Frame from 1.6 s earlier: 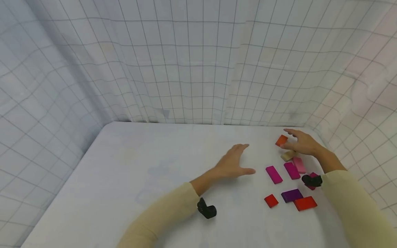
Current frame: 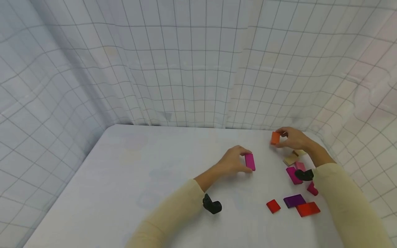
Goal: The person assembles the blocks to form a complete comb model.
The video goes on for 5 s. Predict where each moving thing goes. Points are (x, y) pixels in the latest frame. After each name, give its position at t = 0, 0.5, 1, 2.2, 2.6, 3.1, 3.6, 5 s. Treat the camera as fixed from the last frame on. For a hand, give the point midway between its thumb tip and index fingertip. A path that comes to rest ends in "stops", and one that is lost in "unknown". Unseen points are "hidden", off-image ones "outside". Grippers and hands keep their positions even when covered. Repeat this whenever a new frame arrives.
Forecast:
orange block: (275, 138) (253, 134) (229, 134) (215, 141) stops
magenta block: (250, 162) (224, 154) (208, 154) (213, 155) (215, 153) stops
left hand: (245, 162) (218, 154) (203, 154) (206, 156) (207, 154) (208, 152) (208, 145) (209, 145)
right hand: (268, 139) (247, 134) (223, 135) (211, 139) (211, 139) (211, 138) (217, 136) (253, 146)

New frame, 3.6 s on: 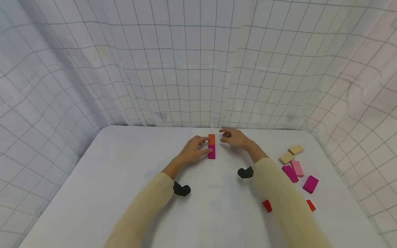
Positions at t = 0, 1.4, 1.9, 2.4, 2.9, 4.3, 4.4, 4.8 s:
purple block: (292, 200) (292, 200) (292, 200) (292, 200) (292, 200) (251, 171) (249, 171) (230, 167)
right hand: (213, 135) (249, 145) (261, 158) (270, 180) (277, 197) (241, 169) (239, 169) (221, 165)

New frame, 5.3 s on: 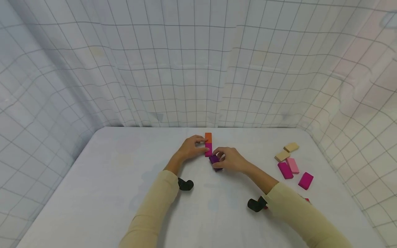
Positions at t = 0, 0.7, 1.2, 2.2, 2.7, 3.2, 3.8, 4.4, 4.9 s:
small red square block: (266, 202) (266, 202) (266, 202) (266, 202) (266, 202) (266, 202) (266, 202) (250, 187) (226, 175)
right hand: (206, 161) (207, 167) (204, 166) (204, 166) (224, 165) (244, 178) (257, 201) (244, 189) (220, 177)

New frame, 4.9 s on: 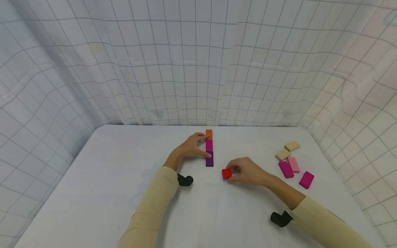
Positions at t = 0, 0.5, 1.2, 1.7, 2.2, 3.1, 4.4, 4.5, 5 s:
small red square block: (227, 174) (216, 171) (210, 171) stops
right hand: (220, 176) (209, 174) (205, 173) (205, 172) (205, 171) (227, 165) (273, 166) stops

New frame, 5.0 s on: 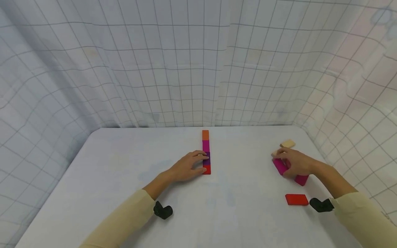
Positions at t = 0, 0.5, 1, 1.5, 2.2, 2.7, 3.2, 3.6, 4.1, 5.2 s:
magenta block: (280, 167) (267, 161) (252, 163) (235, 173) (214, 184) (211, 185) (208, 182) stops
right hand: (270, 166) (257, 162) (243, 164) (226, 173) (206, 185) (206, 187) (203, 185) (202, 184) (202, 183) (244, 181)

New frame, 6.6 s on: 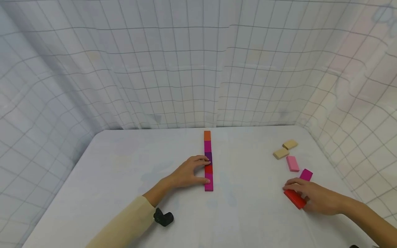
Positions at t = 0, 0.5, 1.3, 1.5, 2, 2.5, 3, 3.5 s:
long red block: (295, 198) (279, 190) (246, 188) (242, 188) (223, 196) (214, 201) (212, 200) (210, 200)
right hand: (283, 200) (268, 191) (238, 188) (232, 188) (214, 197) (207, 203) stops

